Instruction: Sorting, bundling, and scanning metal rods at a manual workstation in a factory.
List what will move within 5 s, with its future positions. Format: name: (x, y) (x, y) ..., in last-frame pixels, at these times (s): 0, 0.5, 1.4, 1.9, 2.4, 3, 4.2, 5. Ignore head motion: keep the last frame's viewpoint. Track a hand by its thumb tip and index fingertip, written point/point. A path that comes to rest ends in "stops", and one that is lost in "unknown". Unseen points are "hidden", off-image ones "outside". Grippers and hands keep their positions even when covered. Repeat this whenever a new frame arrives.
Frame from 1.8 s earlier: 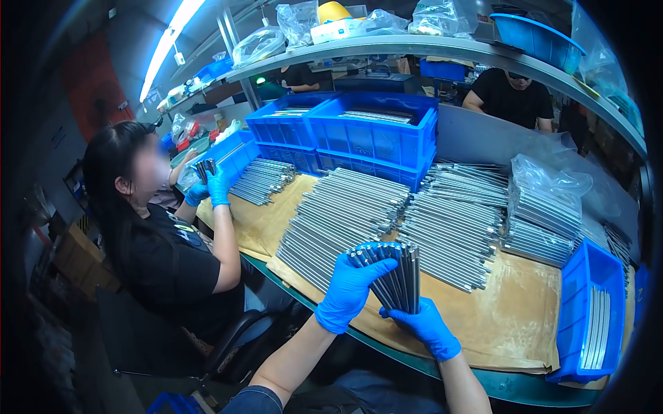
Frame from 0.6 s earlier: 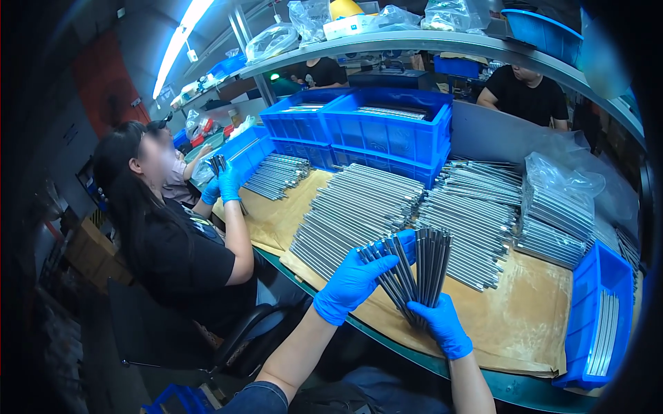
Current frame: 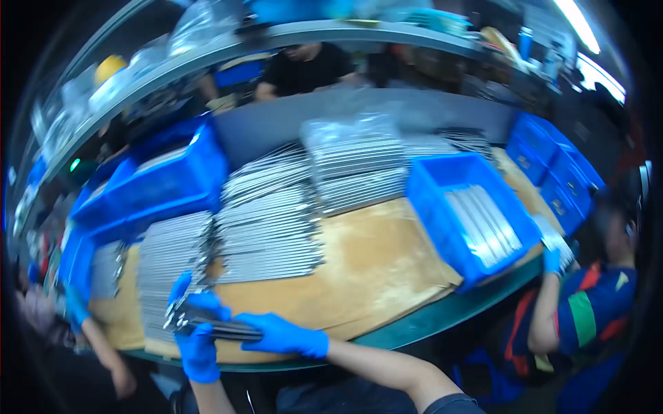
bundle of metal rods: (212, 325) (212, 310) (490, 204) (487, 218) (482, 218) (485, 218) (493, 222) (488, 224)
left hand: (210, 325)/(186, 278) (196, 295)/(190, 281) (246, 334)/(255, 327) (251, 335)/(259, 329) (254, 336)/(263, 332) (259, 338)/(267, 333) (262, 339)/(269, 334) (265, 343)/(269, 337)
right hand: (245, 346)/(232, 320) (241, 327)/(229, 304) (491, 219)/(495, 210) (479, 235)/(492, 220) (464, 250)/(462, 225) (497, 234)/(489, 215) (507, 229)/(502, 221) (461, 188)/(462, 185)

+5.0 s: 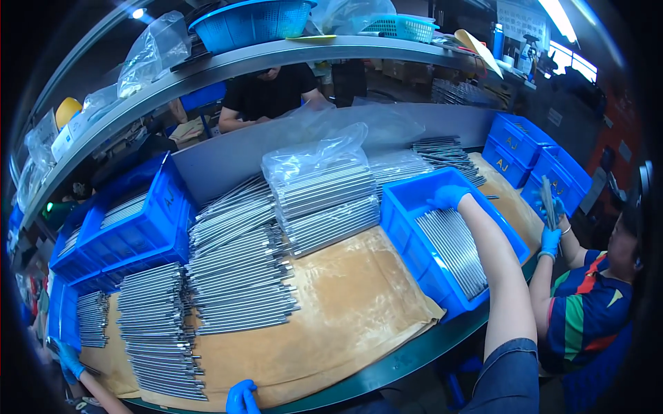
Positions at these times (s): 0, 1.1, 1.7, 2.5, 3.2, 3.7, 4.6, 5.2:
left hand: (246, 391)/(248, 384) (245, 390)/(248, 385) (255, 385)/(252, 380) (256, 383)/(254, 379) (311, 347)/(313, 338) (355, 328)/(353, 317) (351, 328)/(350, 321) (366, 342)/(366, 328)
right hand: (428, 202)/(430, 198) (398, 227)/(395, 224) (402, 218)/(398, 214) (283, 302)/(265, 285) outside/(452, 404) outside outside unknown

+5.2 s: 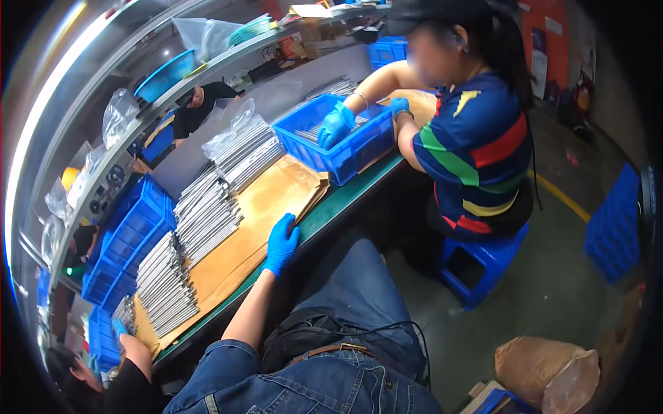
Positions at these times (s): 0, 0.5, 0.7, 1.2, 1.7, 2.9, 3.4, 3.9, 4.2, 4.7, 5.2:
empty blue plastic bin: (558, 386) hidden (232, 80) (235, 90) (284, 101) (343, 116) (314, 108) stops
left hand: (295, 227)/(291, 218) (310, 226)/(302, 218) (317, 225)/(309, 219) (312, 228)/(305, 221) (310, 236)/(303, 226) (309, 237)/(302, 227) (309, 233)/(303, 224) (239, 261)/(233, 255) (219, 272)/(211, 270) (223, 271)/(214, 268) (226, 272)/(216, 264)

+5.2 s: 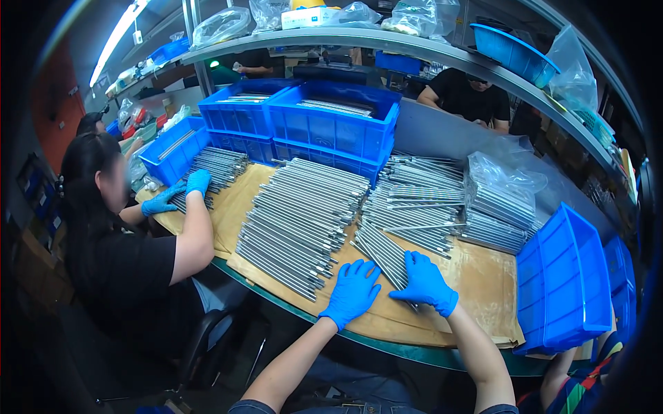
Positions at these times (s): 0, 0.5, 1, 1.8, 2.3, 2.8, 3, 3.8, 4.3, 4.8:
single metal rod: (425, 227) (427, 243) (428, 239) hidden hidden hidden hidden hidden hidden hidden
right hand: (397, 286)/(411, 255) (411, 279)/(410, 256) (430, 258)/(430, 248) (415, 203)/(410, 186) (408, 180)/(400, 166) (434, 202)/(437, 185) (469, 243)/(472, 232) (406, 287)/(411, 260) (415, 278)/(419, 262) (414, 272)/(417, 265)

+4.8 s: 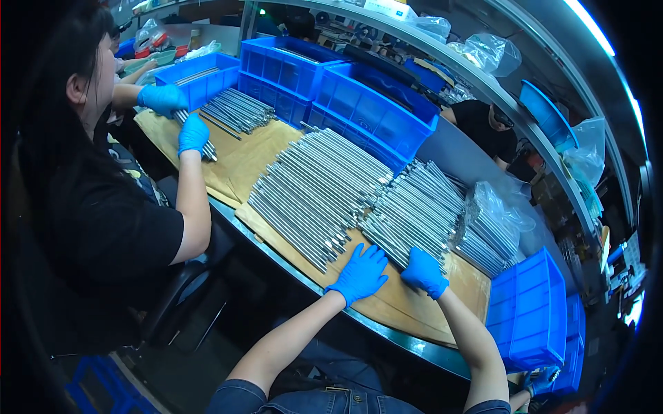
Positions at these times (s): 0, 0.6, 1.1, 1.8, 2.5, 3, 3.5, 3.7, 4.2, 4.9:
bundle of metal rods: (397, 250) (398, 274) (415, 263) (448, 278) (447, 276) (454, 277) (453, 279) (442, 280) (442, 279) (439, 290)
single metal rod: hidden hidden hidden hidden (467, 279) (507, 260) (439, 280) hidden hidden hidden
left hand: (386, 277)/(384, 260) (394, 293)/(392, 277) (430, 256)/(435, 251) (461, 288)/(469, 266) (460, 286)/(469, 262) (477, 273)/(482, 249) (471, 277)/(476, 263) (471, 283)/(476, 271) (470, 286)/(476, 277) (450, 312)/(458, 301)
right hand: (409, 268)/(412, 263) (408, 295)/(407, 289) (406, 306)/(400, 293) (464, 286)/(469, 273) (471, 279)/(477, 274) (515, 315)/(518, 312) (428, 310)/(436, 295) (419, 302)/(430, 279) (408, 303)/(407, 283) (403, 305)/(406, 293)

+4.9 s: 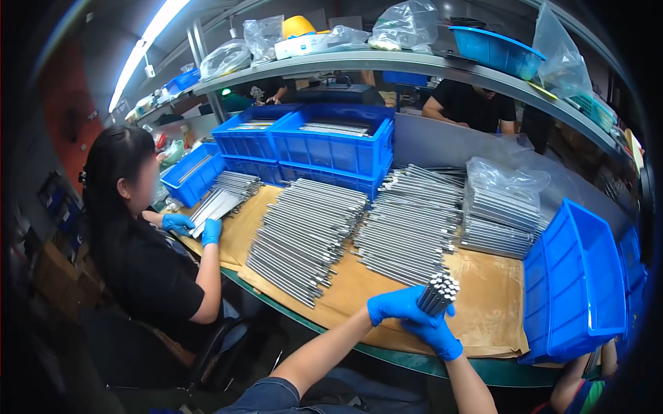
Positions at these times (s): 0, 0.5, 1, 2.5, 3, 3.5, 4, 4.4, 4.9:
bundle of metal rods: (436, 297) (423, 335) (431, 372) (416, 371) (412, 372) stops
left hand: (441, 321)/(453, 305) (436, 325)/(439, 330) (437, 387)/(442, 388) (413, 385)/(416, 382) (406, 386)/(411, 384) (413, 388)/(416, 381) (405, 387)/(410, 382) stops
right hand: (405, 321)/(409, 308) (410, 370)/(406, 362) (412, 410)/(406, 402) (412, 409)/(406, 399) (419, 410)/(413, 406) (416, 410)/(410, 408) (419, 413)/(413, 405) outside/(410, 405) outside/(409, 404)

